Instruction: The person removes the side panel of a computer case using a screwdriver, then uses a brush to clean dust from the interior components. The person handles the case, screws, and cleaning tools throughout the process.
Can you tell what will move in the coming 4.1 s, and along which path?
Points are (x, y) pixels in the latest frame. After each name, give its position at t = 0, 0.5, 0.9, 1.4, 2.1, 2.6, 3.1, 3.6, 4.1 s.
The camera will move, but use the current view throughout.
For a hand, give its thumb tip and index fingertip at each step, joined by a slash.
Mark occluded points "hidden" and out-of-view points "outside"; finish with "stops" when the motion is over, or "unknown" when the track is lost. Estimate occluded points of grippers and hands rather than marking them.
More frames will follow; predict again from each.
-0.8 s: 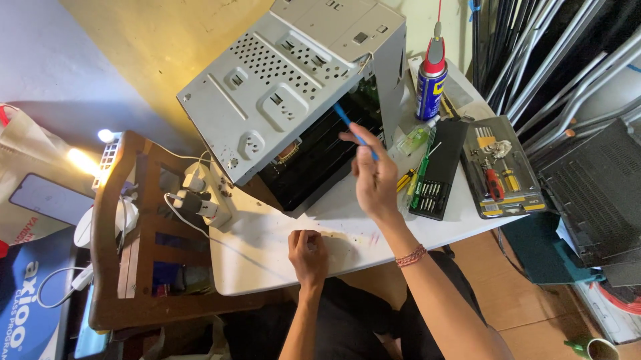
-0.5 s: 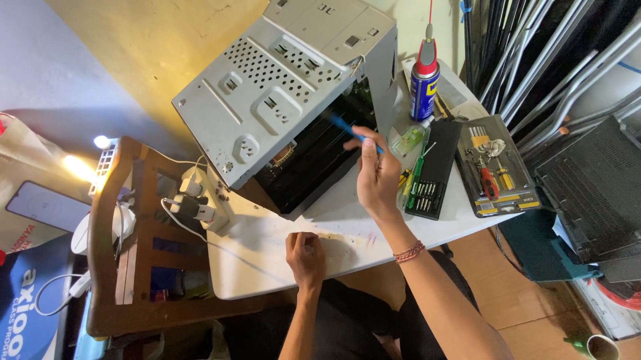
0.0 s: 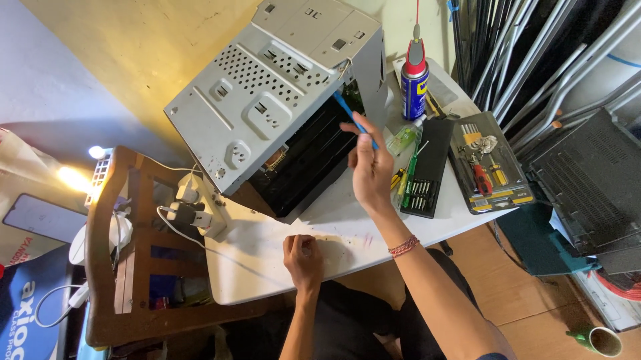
small blue-handled brush: (354, 117) (329, 144) (326, 147) (324, 153) (324, 159) (314, 166) (332, 149) (381, 112) (388, 100)
right hand: (365, 136)/(352, 120) (352, 137)/(336, 135) (349, 146)/(330, 146) (339, 160)/(327, 153) (332, 162)/(325, 156) (329, 162)/(314, 162) (356, 152)/(337, 150) (394, 98)/(383, 103) (408, 82)/(389, 93)

